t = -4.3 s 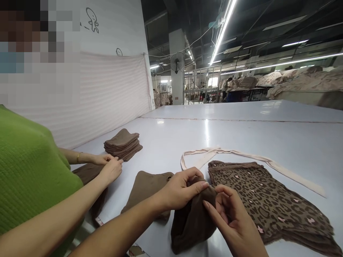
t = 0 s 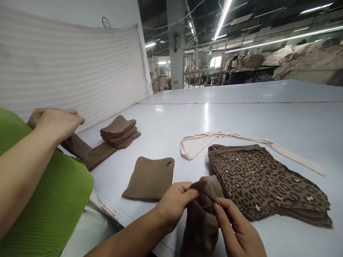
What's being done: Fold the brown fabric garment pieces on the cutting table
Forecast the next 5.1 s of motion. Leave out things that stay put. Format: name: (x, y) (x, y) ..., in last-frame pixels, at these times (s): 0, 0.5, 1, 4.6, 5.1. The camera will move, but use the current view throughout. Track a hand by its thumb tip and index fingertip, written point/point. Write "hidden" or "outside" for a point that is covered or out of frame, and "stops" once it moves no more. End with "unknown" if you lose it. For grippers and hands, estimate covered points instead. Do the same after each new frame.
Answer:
brown fabric piece: (202, 218) (202, 216) (218, 228) (225, 220) (208, 226)
left hand: (207, 191)/(206, 203) (202, 184)/(210, 203) (215, 226)/(212, 238) (223, 224)/(222, 206) (215, 201)/(214, 207)
right hand: (215, 207)/(211, 203) (212, 205)/(211, 205) (258, 198)/(248, 210) (221, 216)/(219, 214) unknown

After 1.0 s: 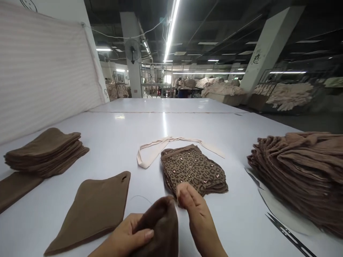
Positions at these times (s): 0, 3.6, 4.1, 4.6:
brown fabric piece: (161, 230) (167, 219) (151, 234) (157, 228)
left hand: (156, 231)/(157, 243) (163, 224)/(164, 206) (155, 205)/(159, 210) (159, 209)/(159, 198)
right hand: (183, 190)/(181, 202) (164, 217)/(164, 215) unknown

